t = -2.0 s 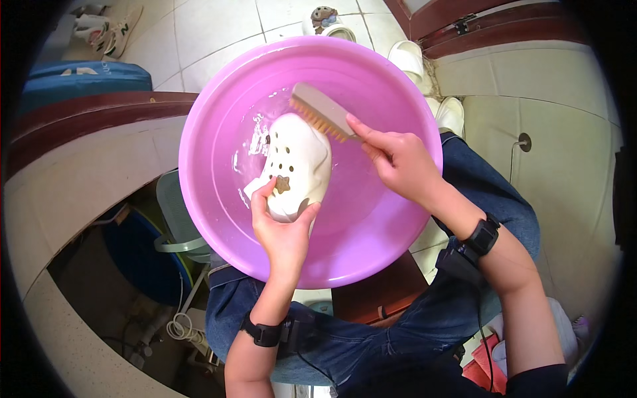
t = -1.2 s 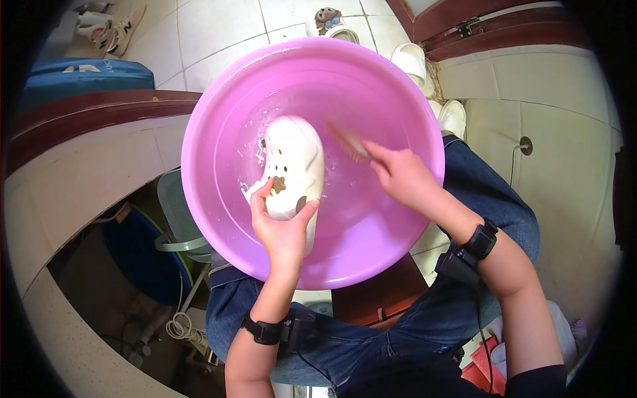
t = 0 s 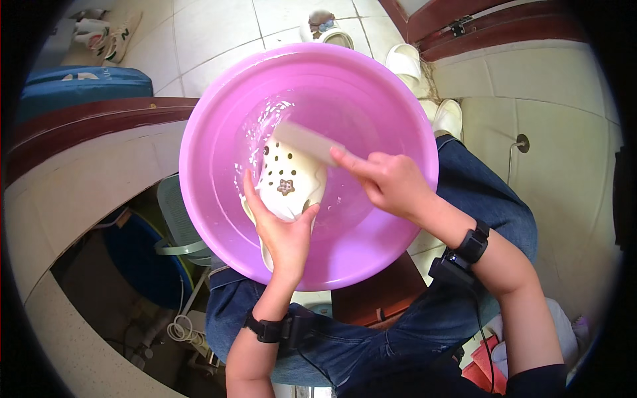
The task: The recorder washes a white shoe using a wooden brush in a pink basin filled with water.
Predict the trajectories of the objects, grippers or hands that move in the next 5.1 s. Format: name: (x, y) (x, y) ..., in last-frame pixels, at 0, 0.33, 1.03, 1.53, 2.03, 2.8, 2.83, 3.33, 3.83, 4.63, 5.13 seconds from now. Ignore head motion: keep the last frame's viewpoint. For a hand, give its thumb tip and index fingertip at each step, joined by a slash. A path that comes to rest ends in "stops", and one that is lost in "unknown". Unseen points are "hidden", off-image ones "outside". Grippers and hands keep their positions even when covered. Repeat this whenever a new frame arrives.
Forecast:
wooden scrub brush: (318, 147) (343, 131) (322, 140) (351, 164) (350, 165) (348, 168) stops
left hand: (311, 208)/(245, 172) (311, 203)/(245, 176) (289, 195)/(253, 180) (304, 201)/(273, 179) (295, 204)/(261, 179) (300, 203)/(268, 180) (300, 203)/(269, 180) (299, 203)/(267, 180) (299, 200)/(268, 179) (294, 195)/(267, 186) (289, 194)/(272, 189)
right hand: (362, 181)/(330, 159) (373, 160)/(352, 134) (363, 170)/(337, 147) (380, 182)/(361, 167) (381, 183)/(362, 170) (376, 183)/(357, 170) stops

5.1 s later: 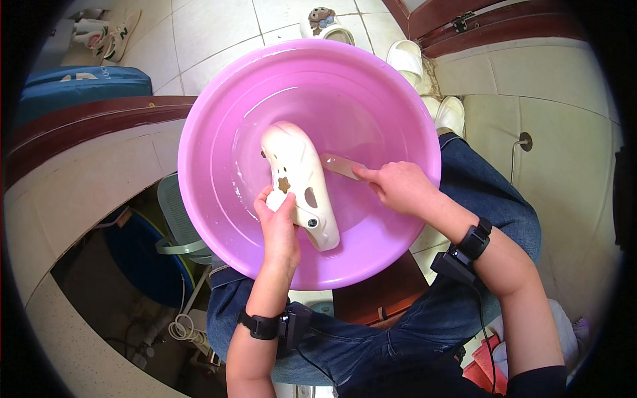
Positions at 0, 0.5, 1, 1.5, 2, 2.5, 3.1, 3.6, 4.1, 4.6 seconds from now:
white clog shoe: (300, 183) (300, 184) (301, 183) (302, 184) (302, 183) (303, 183) (299, 183) (296, 183) (285, 182) (300, 185)
wooden scrub brush: (350, 169) (350, 170) (350, 170) (351, 171) (350, 170) (350, 171) (349, 171) (345, 145) (336, 147) (330, 140)

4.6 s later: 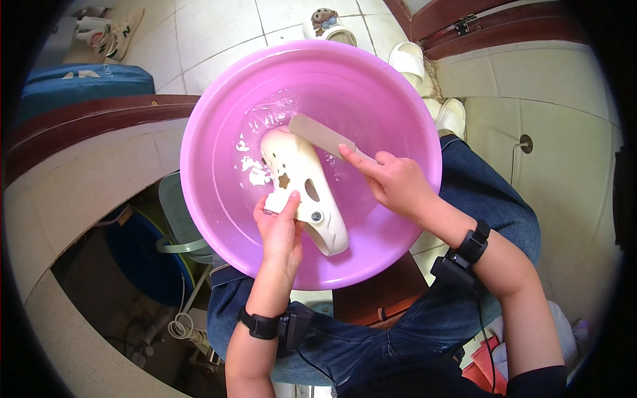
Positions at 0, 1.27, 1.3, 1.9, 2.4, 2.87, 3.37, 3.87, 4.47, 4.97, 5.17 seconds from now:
white clog shoe: (302, 186) (305, 183) (305, 182) (305, 179) (304, 176) (306, 171) (307, 171) hidden hidden hidden (312, 173)
wooden scrub brush: (331, 141) (320, 167) (321, 165) (357, 131) stops
left hand: (297, 192)/(270, 194) (306, 202)/(273, 175) (307, 203)/(275, 173) (305, 202)/(278, 174) (305, 196)/(263, 179) (270, 187)/(277, 187) (274, 186)/(288, 182) unknown
right hand: (373, 174)/(343, 151) (374, 183)/(339, 163) (373, 189)/(336, 172) (392, 165)/(364, 136) (391, 166)/(368, 138) stops

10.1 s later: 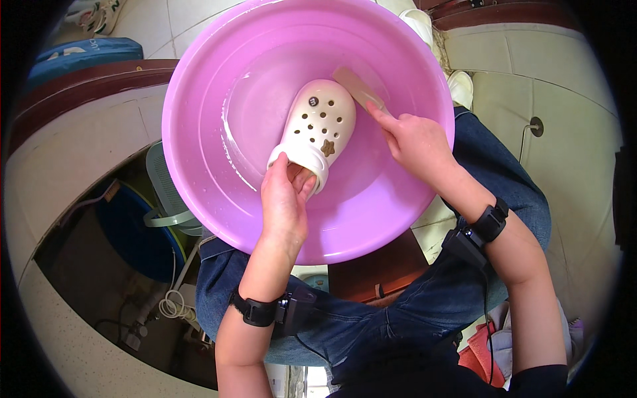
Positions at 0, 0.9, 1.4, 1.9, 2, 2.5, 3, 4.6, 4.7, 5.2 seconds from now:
white clog shoe: (312, 137) (311, 134) (294, 133) (272, 141) (267, 142) (288, 146) (289, 146) (273, 147) (272, 145) (277, 142)
wooden scrub brush: (364, 96) (366, 96) (372, 92) (368, 112) (369, 92) (353, 89) (324, 119) (327, 114) (322, 125) (351, 112)
left hand: (278, 153)/(293, 149) (270, 151)/(293, 147) (309, 151)/(299, 135) (274, 141)/(284, 132) (284, 142)/(284, 133) (308, 147)/(307, 140) (306, 148)/(312, 142) (308, 170)/(297, 158) (307, 168)/(296, 155) (308, 166)/(294, 153)
right hand: (390, 130)/(370, 104) (389, 132)/(371, 105) (393, 133)/(380, 101) (395, 141)/(380, 113) (388, 128)/(377, 101) (380, 142)/(356, 106) (372, 162)/(344, 131) (366, 159)/(341, 125) (363, 170)/(336, 135) (380, 151)/(360, 117)

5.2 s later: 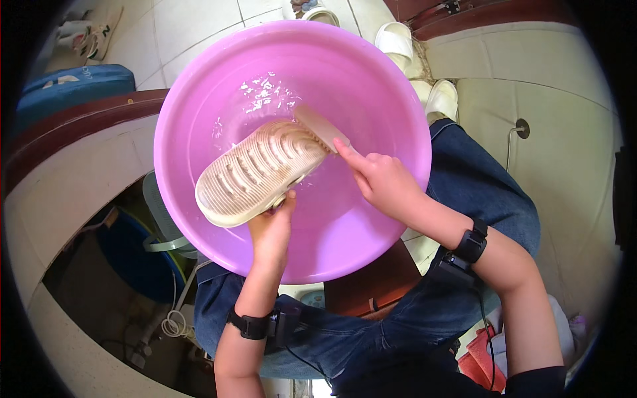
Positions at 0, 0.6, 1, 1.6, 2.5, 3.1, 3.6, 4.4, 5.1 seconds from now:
white clog shoe: (261, 169) (256, 172) (257, 172) (260, 174) (249, 173) (246, 164) (246, 176) (258, 255) (270, 228)
wooden scrub brush: (329, 135) (340, 140) (311, 147) (309, 145) (303, 179) (294, 140) (285, 145) (319, 195) (311, 158)
left hand: (291, 191)/(278, 179) (290, 192)/(277, 179) (290, 194)/(277, 181) (295, 195)/(282, 181) (275, 199)/(262, 182) (289, 186)/(274, 162) (292, 193)/(271, 171) (301, 270)/(282, 251) (216, 218)/(255, 189)
right hand: (360, 172)/(338, 140) (359, 166)/(344, 141) (346, 178)/(326, 149) (340, 175)/(319, 146) (349, 196)/(314, 179) (329, 164)/(306, 139) (315, 176)/(295, 142) (355, 224)/(332, 187) (340, 189)/(319, 154)

